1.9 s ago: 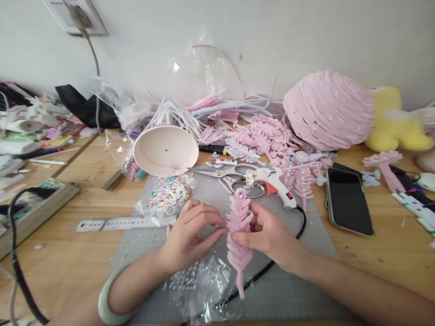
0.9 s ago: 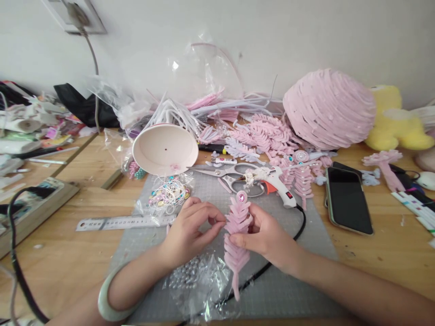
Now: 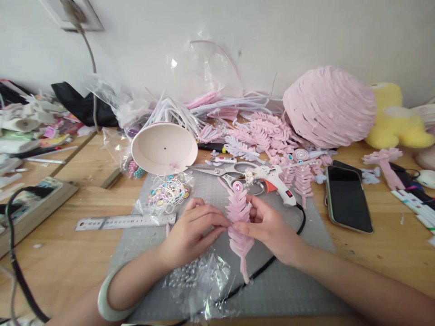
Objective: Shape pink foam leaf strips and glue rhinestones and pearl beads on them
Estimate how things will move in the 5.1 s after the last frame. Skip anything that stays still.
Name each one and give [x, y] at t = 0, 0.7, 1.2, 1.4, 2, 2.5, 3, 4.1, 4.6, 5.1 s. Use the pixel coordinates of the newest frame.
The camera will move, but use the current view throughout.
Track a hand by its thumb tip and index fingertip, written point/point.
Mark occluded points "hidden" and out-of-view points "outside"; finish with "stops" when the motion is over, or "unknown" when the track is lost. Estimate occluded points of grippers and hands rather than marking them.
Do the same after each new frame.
pink leaf with rhinestone: [239, 226] [238, 224] [239, 223] [240, 224] [241, 226] [241, 226] [239, 224] [239, 220] [242, 216] [240, 215]
left hand: [225, 224]/[231, 227] [224, 232]/[227, 233] [224, 228]/[227, 230] [224, 231]/[229, 230] [224, 228]/[229, 232] [224, 228]/[230, 230] [223, 224]/[224, 233] [222, 225]/[222, 234] [226, 230]/[234, 231] [223, 225]/[225, 230]
right hand: [232, 228]/[234, 203] [229, 233]/[232, 206] [230, 233]/[233, 206] [230, 233]/[232, 204] [232, 236]/[232, 209] [231, 235]/[232, 211] [230, 230]/[235, 213] [228, 233]/[234, 208] [231, 230]/[235, 203] [228, 234]/[235, 204]

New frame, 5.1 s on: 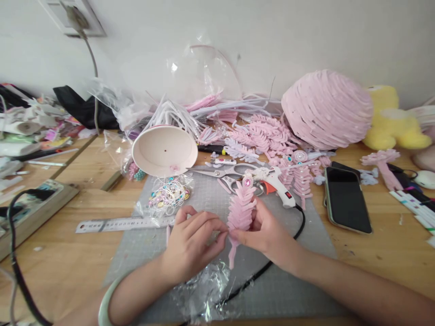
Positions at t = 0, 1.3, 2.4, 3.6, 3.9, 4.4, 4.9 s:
pink leaf with rhinestone: [241, 216] [238, 210] [242, 202] [225, 200] [222, 200] [227, 206] [227, 206]
left hand: [224, 226]/[226, 231] [227, 226]/[229, 223] [237, 234]/[228, 228] [234, 221]/[229, 230] [232, 220]/[228, 232] [234, 230]/[232, 235] [236, 228]/[234, 232]
right hand: [229, 235]/[235, 205] [230, 231]/[231, 218] [231, 228]/[237, 211] [232, 219]/[233, 220] [236, 222]/[236, 229] [243, 222]/[239, 218] [233, 228]/[235, 229]

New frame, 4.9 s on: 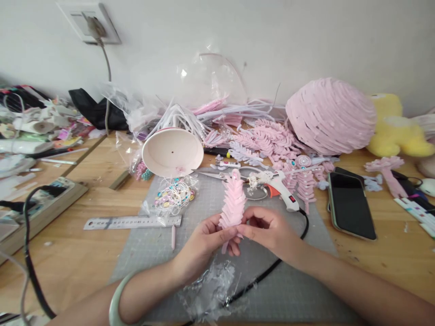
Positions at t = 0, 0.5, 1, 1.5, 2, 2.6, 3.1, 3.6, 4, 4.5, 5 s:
pink leaf with rhinestone: [232, 207] [230, 208] [228, 208] [235, 211] [229, 214] [227, 218] [228, 219] [227, 219] [228, 220] [227, 218] [225, 225]
left hand: [241, 229]/[239, 233] [238, 223]/[235, 238] [234, 223]/[234, 229] [235, 220]/[232, 231] [233, 224]/[233, 232] [240, 229]/[238, 226] [241, 229]/[241, 227] [240, 228]/[242, 239] [241, 230]/[240, 230] [235, 219]/[236, 224] [235, 224]/[236, 230]
right hand: [238, 229]/[239, 231] [243, 236]/[241, 244] [242, 226]/[240, 222] [238, 227]/[237, 236] [238, 233]/[237, 240] [240, 221]/[235, 215] [238, 223]/[236, 223] [244, 231]/[243, 236] [237, 222]/[238, 220] [237, 224]/[238, 229] [240, 225]/[238, 227]

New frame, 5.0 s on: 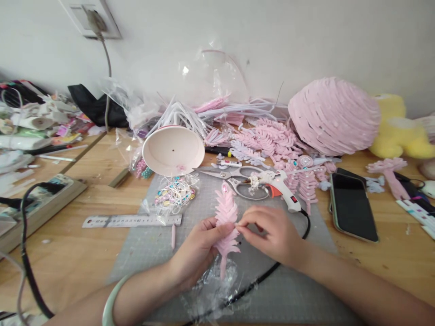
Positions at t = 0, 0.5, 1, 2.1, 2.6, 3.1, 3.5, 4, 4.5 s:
pink leaf with rhinestone: [226, 225] [227, 225] [225, 229] [223, 231] [225, 235] [226, 241] [225, 245] [221, 245] [222, 248]
left hand: [237, 224]/[238, 230] [239, 222]/[239, 226] [238, 225]/[238, 232] [236, 221]/[235, 225] [239, 227]/[240, 229] [241, 227]/[244, 224] [240, 228]/[240, 229] stops
right hand: [242, 226]/[240, 228] [238, 222]/[236, 228] [238, 222]/[235, 213] [238, 221]/[234, 223] [241, 216]/[235, 212] [239, 229]/[241, 228] [247, 229]/[242, 231] [238, 222]/[237, 219] [245, 229]/[239, 231]

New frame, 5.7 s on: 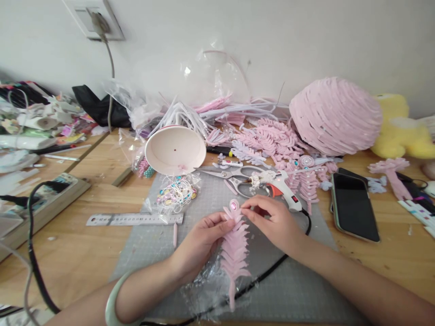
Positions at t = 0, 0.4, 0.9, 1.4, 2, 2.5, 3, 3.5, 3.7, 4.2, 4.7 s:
pink leaf with rhinestone: [235, 249] [233, 227] [232, 221] [233, 223] [238, 222] [238, 224] [214, 245] stops
tangled white pearl string: [178, 192] [178, 192] [178, 192] [178, 192] hidden hidden [173, 192] [160, 201] [160, 196] [166, 187] [165, 183]
left hand: [238, 220]/[239, 222] [230, 205]/[230, 200] [208, 201]/[218, 201] [216, 216]/[232, 213] [228, 243]/[240, 214] [232, 245]/[240, 213] [174, 189]/[174, 186] [166, 181]/[167, 184] [169, 176]/[166, 181] [175, 179]/[176, 182] [173, 171]/[168, 178]
right hand: [245, 212]/[241, 212] [238, 226]/[233, 206] [243, 236]/[237, 231] [237, 245]/[240, 242] [253, 255]/[243, 252] [252, 267]/[245, 260] [194, 204]/[190, 206] [173, 197]/[168, 192] [175, 195]/[168, 191] [175, 191]/[178, 180] [176, 179]/[172, 174]

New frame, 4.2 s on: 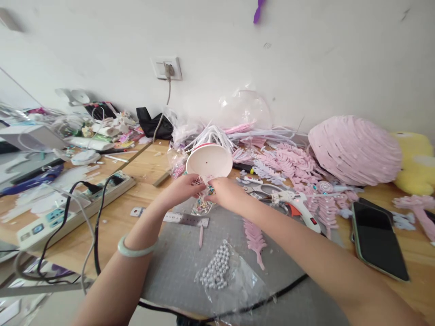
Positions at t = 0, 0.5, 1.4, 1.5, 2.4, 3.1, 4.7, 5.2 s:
tangled white pearl string: [205, 191] [204, 188] [202, 145] [198, 146] [197, 160] [204, 179] hidden [188, 190]
left hand: [208, 186]/[206, 189] [207, 180]/[201, 185] [197, 162]/[198, 166] [183, 155]/[194, 157] [181, 155]/[186, 166] [196, 162]/[220, 188] unknown
right hand: [205, 197]/[207, 188] [206, 187]/[203, 182] [205, 140]/[207, 135] [202, 133]/[204, 128] [212, 141]/[205, 152] [194, 151]/[206, 159] [219, 185]/[221, 198] [222, 199]/[216, 205]

